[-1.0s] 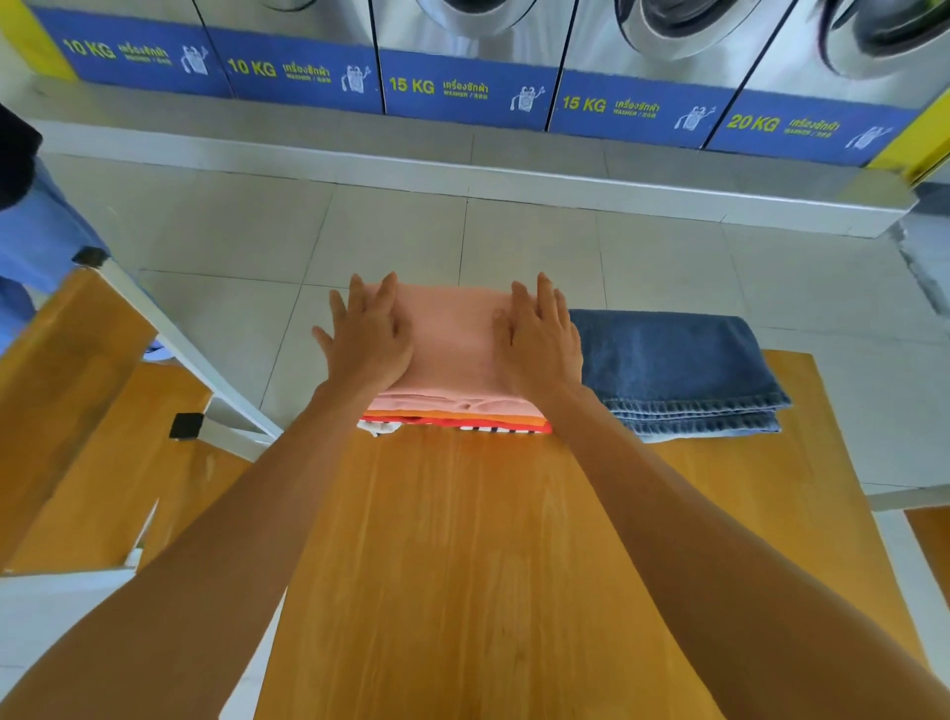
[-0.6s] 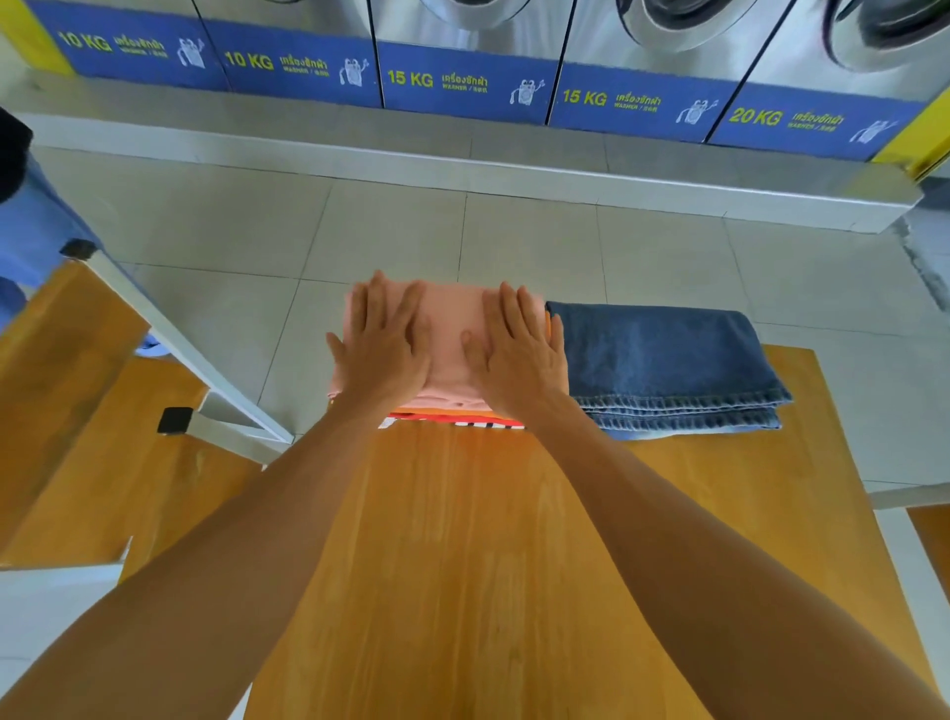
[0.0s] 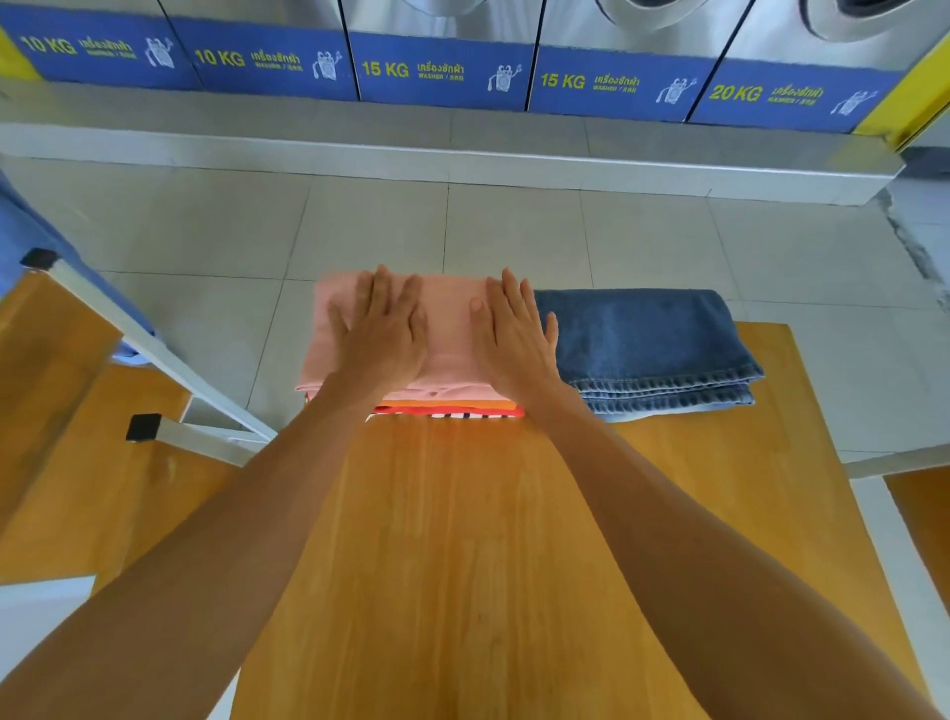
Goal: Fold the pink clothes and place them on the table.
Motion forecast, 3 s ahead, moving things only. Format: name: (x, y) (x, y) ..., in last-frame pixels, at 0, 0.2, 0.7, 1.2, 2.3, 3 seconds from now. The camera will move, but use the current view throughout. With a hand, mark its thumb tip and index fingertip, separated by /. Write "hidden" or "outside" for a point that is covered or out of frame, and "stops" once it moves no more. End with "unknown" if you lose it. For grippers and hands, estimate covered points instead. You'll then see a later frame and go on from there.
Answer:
left hand: (418, 307)/(410, 274) (484, 308)/(476, 268) (606, 419)/(602, 352) (591, 417)/(598, 357) (611, 333)/(596, 294) (603, 398)/(581, 354)
right hand: (478, 302)/(493, 277) (586, 334)/(600, 313) (651, 377)/(680, 344) (661, 380)/(672, 363) (656, 329)/(664, 299) (656, 381)/(669, 342)

